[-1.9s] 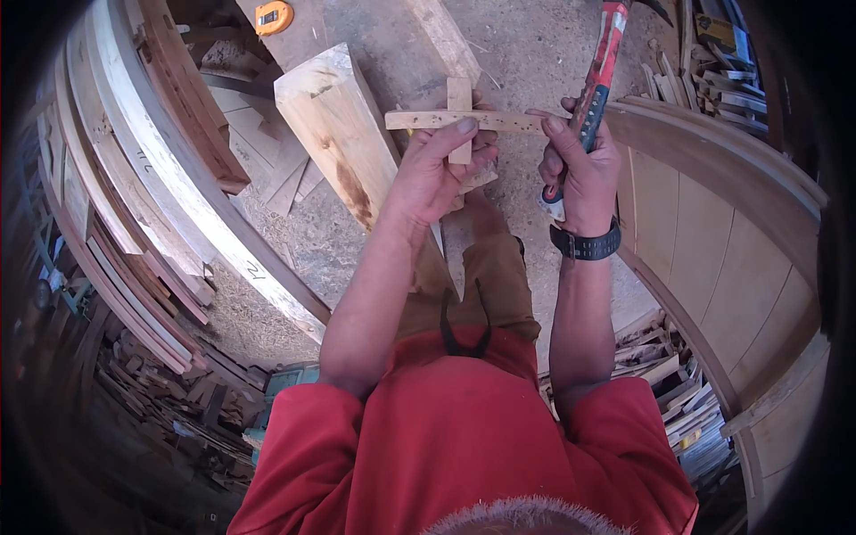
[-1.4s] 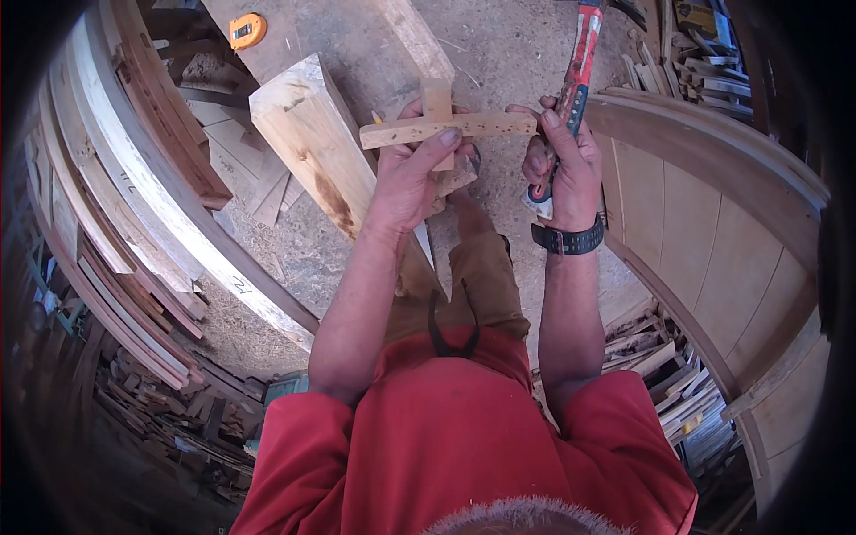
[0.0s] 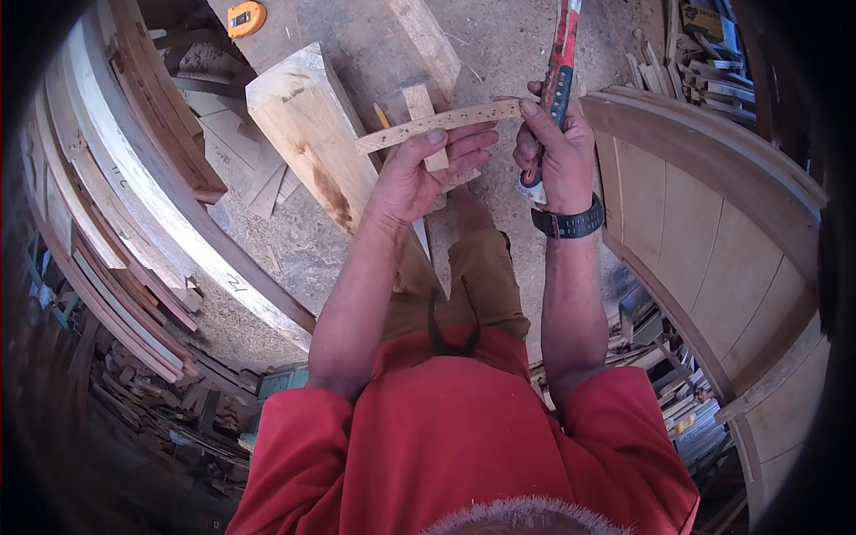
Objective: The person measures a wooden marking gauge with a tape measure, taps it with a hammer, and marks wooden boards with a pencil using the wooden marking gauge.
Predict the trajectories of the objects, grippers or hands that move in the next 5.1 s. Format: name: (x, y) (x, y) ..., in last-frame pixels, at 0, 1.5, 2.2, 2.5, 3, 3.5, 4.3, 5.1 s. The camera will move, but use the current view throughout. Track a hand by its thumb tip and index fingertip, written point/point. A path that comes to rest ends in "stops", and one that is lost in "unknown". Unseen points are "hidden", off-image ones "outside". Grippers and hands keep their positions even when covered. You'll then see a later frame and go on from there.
wooden marking gauge: (428, 127) (442, 47) (434, 51) (431, 54) (421, 56) stops
red-handled claw hammer: (560, 70) (545, 6) (531, 14) (571, 65) (505, 117) (498, 113) stops
left hand: (441, 127)/(474, 116) (439, 53)/(418, 56) (451, 64)/(425, 26) (446, 65)/(416, 25) (430, 68)/(406, 28) stops
right hand: (529, 102)/(531, 91) (509, 36)/(521, 39) (500, 41)/(511, 48) (525, 117)/(535, 114) (506, 180)/(500, 189) (497, 177)/(489, 184) stops

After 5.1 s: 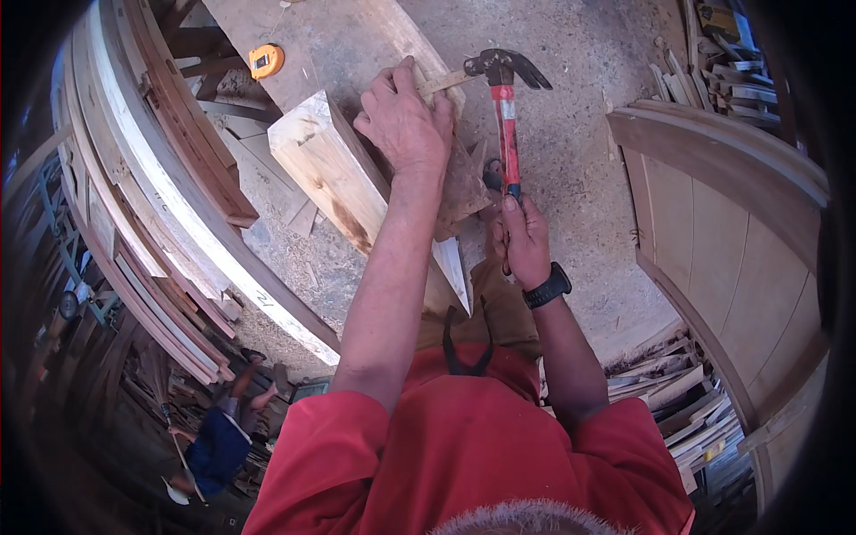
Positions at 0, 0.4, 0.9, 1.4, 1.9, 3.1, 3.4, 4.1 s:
wooden marking gauge: (427, 88) (428, 88) (428, 81) (409, 94) (425, 96) (439, 109) stops
red-handled claw hammer: (507, 135) (503, 135) (534, 147) (448, 113) (443, 105) (423, 111) (423, 111) (442, 108)
right hand: (507, 199)/(500, 212) (504, 199)/(498, 211) (533, 207)/(534, 196) (473, 166)/(476, 129) (467, 166)/(473, 129) (455, 103)/(470, 48) (446, 111)/(456, 67) (456, 167)/(473, 140)

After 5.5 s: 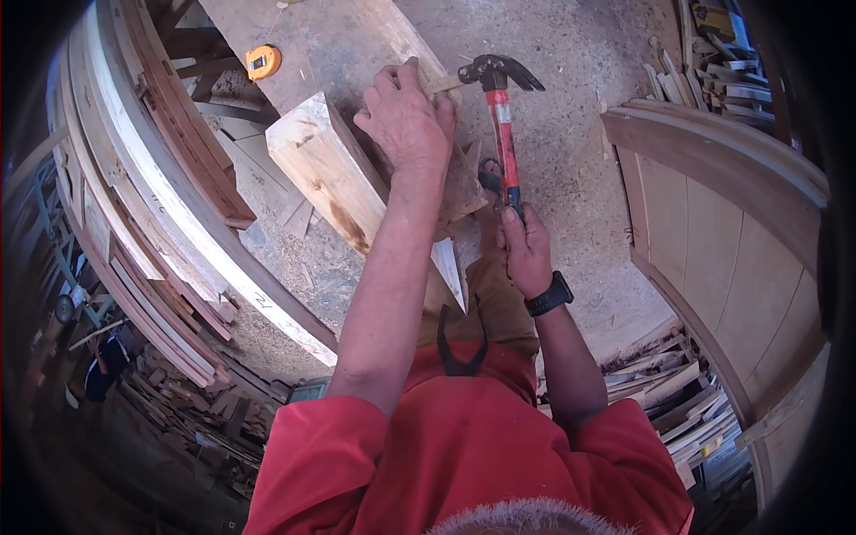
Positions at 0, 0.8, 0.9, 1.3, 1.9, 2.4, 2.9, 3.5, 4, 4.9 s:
wooden marking gauge: (429, 87) (431, 86) (432, 87) (431, 83) (403, 90) (340, 151) (269, 135) (273, 146) (278, 154) (275, 123)
red-handled claw hammer: (504, 138) (508, 135) (517, 138) (530, 146) (452, 131) (414, 153) stops
left hand: (440, 102)/(412, 64) (441, 101)/(413, 63) (442, 100)/(414, 62) (440, 92)/(405, 59) (394, 75)/(403, 77) (352, 155)/(310, 116) (239, 147)/(236, 143) (250, 142)/(267, 128) (262, 142)/(276, 123) (257, 114)/(271, 106)
right hand: (509, 211)/(503, 221) (507, 207)/(499, 215) (510, 211)/(502, 218) (520, 216)/(513, 223) (476, 202)/(488, 171) (436, 122)/(425, 75) (304, 93)/(314, 86) (319, 114)/(315, 99) (327, 123)/(321, 107) (319, 93)/(324, 77)

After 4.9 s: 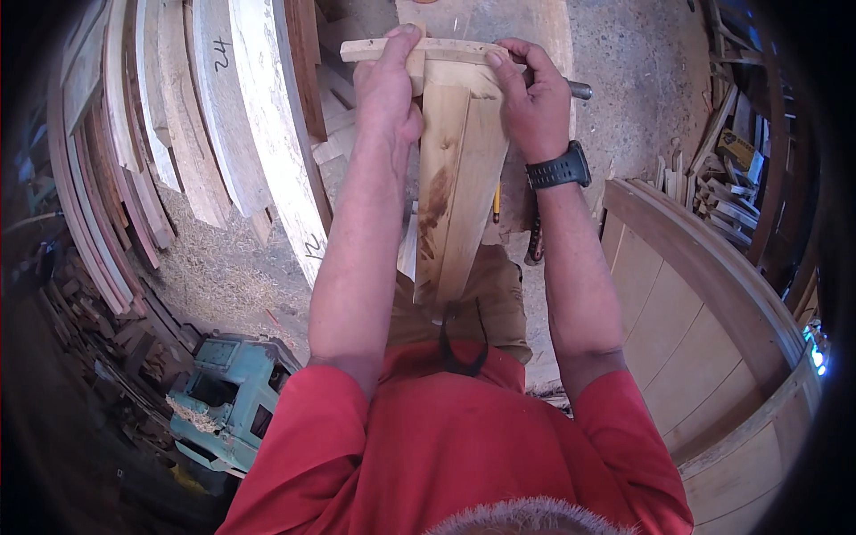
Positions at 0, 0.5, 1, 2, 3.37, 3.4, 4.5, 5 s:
wooden marking gauge: (417, 52) (416, 73) (419, 71) (416, 77) (381, 99) stops
yellow pencil: (496, 198) (496, 198) (496, 198) (496, 198) (537, 171) (541, 169) (553, 80) (553, 78)
left hand: (413, 31)/(414, 32) (410, 51)/(414, 49) (417, 50)/(419, 48) (410, 53)/(419, 52) (374, 81)/(381, 72) (374, 81)/(380, 71) stops
right hand: (494, 59)/(499, 48) (497, 85)/(506, 67) (496, 77)/(500, 65) (500, 88)/(505, 75) (532, 165)/(550, 146) (542, 160)/(564, 138) (535, 63)/(517, 65) (533, 62)/(516, 68)

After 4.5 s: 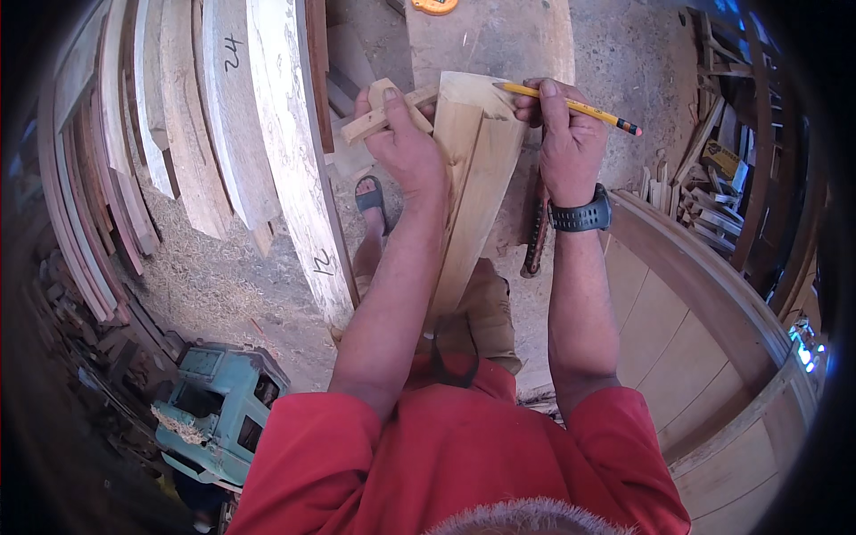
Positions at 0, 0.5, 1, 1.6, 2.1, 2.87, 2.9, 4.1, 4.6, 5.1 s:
wooden marking gauge: (389, 112) (390, 111) (389, 110) (388, 111) (387, 112) (386, 112) (387, 112) (422, 82) (423, 83) (426, 88)
yellow pencil: (567, 104) (567, 103) (570, 102) (572, 101) (604, 104) (589, 109) (589, 110) (574, 112) (548, 119) (551, 123)
left hand: (388, 92)/(377, 84) (388, 92)/(380, 83) (388, 92)/(382, 82) (389, 91)/(391, 83) (387, 91)/(379, 83) (386, 93)/(372, 83) (385, 94)/(371, 83) (418, 58)/(426, 57) (426, 60)/(432, 67) (431, 69)/(428, 73)
right hand: (546, 85)/(527, 84) (545, 84)/(526, 88) (545, 84)/(526, 91) (544, 87)/(525, 98) (588, 88)/(561, 88) (559, 89)/(548, 88) (558, 89)/(548, 88) (542, 89)/(534, 78) (517, 100)/(516, 84) (517, 103)/(519, 88)

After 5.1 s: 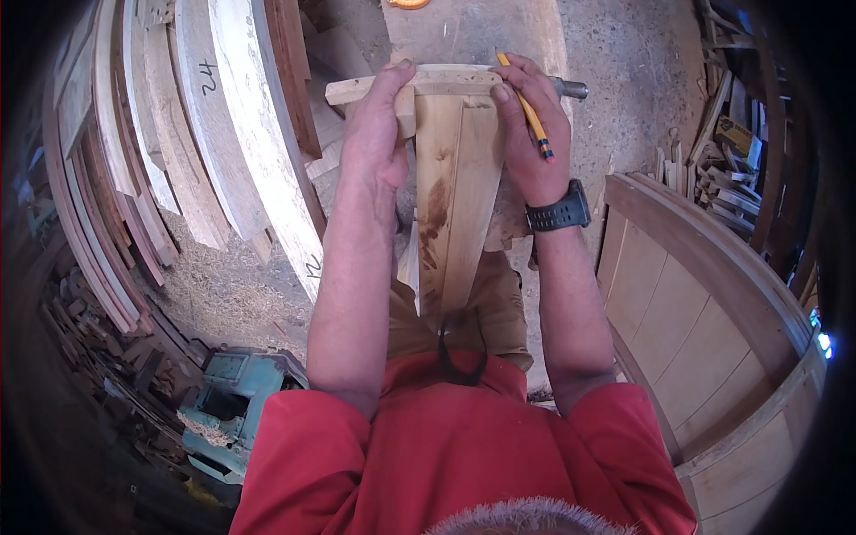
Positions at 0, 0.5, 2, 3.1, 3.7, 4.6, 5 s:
wooden marking gauge: (404, 84) (403, 68) (366, 109) stops
yellow pencil: (527, 106) (532, 88) (567, 97) (567, 99) (571, 114) (566, 115) (562, 100)
left hand: (405, 65)/(408, 69) (404, 47)/(409, 55) (370, 86)/(357, 79) (373, 84)/(363, 76) stops
right hand: (498, 89)/(498, 73) (497, 73)/(496, 59) (534, 75)/(524, 74) (528, 75)/(520, 77) (530, 89)/(524, 92) (532, 89)/(525, 92) (524, 76)/(521, 80)

